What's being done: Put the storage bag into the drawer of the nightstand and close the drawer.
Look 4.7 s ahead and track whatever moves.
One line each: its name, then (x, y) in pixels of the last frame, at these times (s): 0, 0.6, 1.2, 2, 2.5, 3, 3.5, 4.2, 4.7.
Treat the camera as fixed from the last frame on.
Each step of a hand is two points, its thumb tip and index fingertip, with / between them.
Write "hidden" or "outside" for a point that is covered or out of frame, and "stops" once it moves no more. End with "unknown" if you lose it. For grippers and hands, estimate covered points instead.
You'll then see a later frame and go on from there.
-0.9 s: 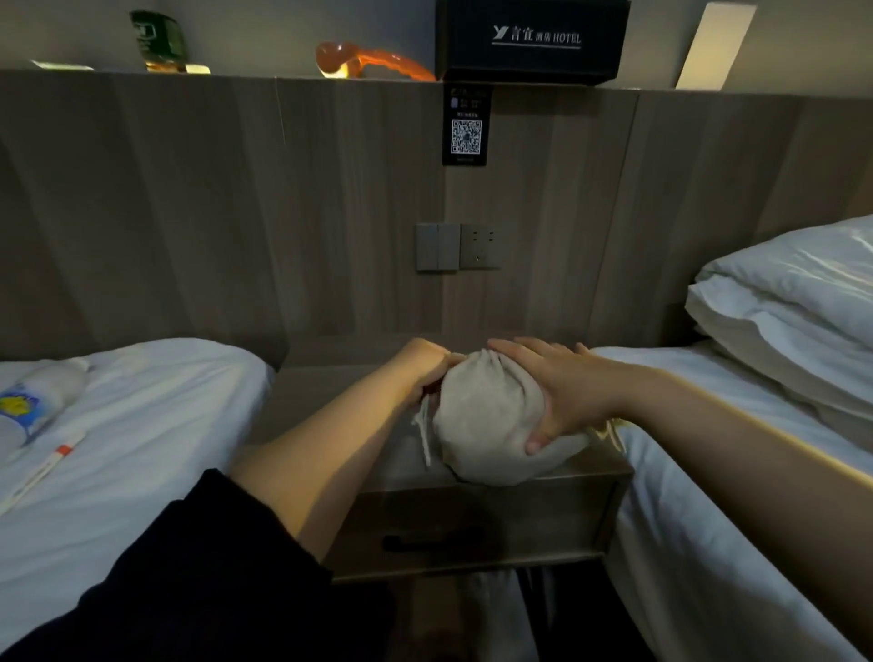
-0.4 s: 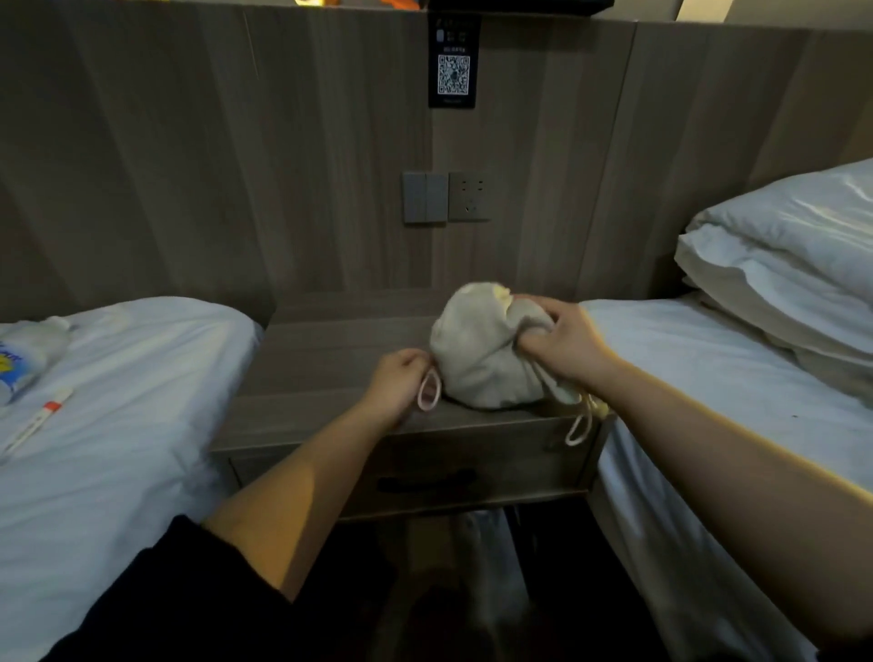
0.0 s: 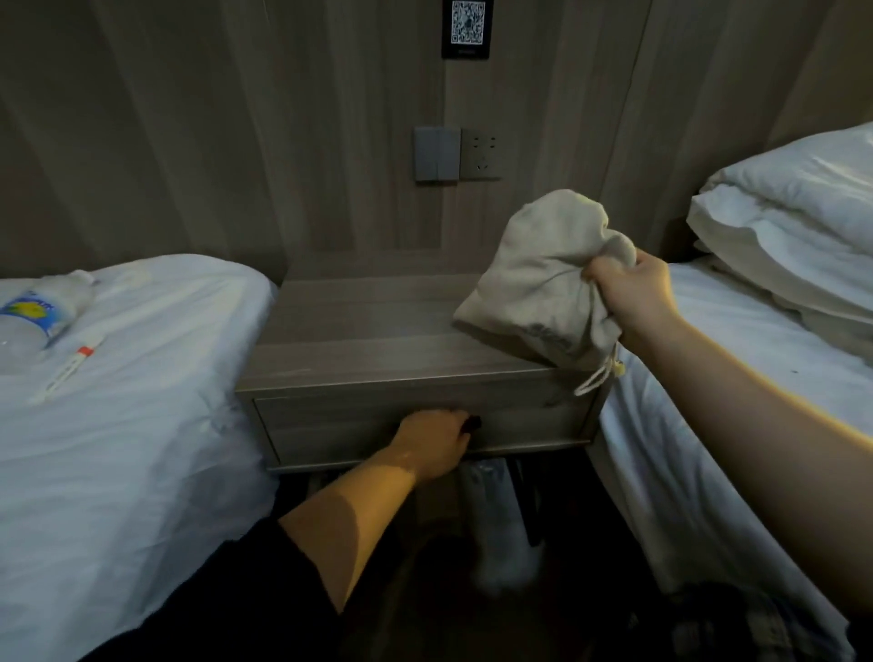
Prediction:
beige drawstring storage bag: (548, 280) (536, 294) (516, 387) (491, 438) (503, 442) (506, 447) (470, 444) (492, 414) hidden
wooden nightstand drawer: (426, 420) (438, 471) (446, 554) (446, 554) (446, 554) (446, 554) (446, 554) (445, 485) (437, 422)
left hand: (470, 435)/(464, 423) (482, 436)/(484, 430) (413, 368)/(443, 383) (461, 457)/(468, 445) (478, 459)/(475, 447) (486, 444)/(477, 449) (432, 422)/(422, 420) (474, 462)/(474, 411) (453, 397)/(448, 337)
right hand: (592, 263)/(589, 266) (572, 277)/(567, 264) (555, 376)/(535, 362) (515, 438)/(516, 439) (547, 459)/(529, 462) (544, 458)/(538, 468) (504, 427)/(512, 414) (512, 464)/(509, 409) (481, 404)/(484, 340)

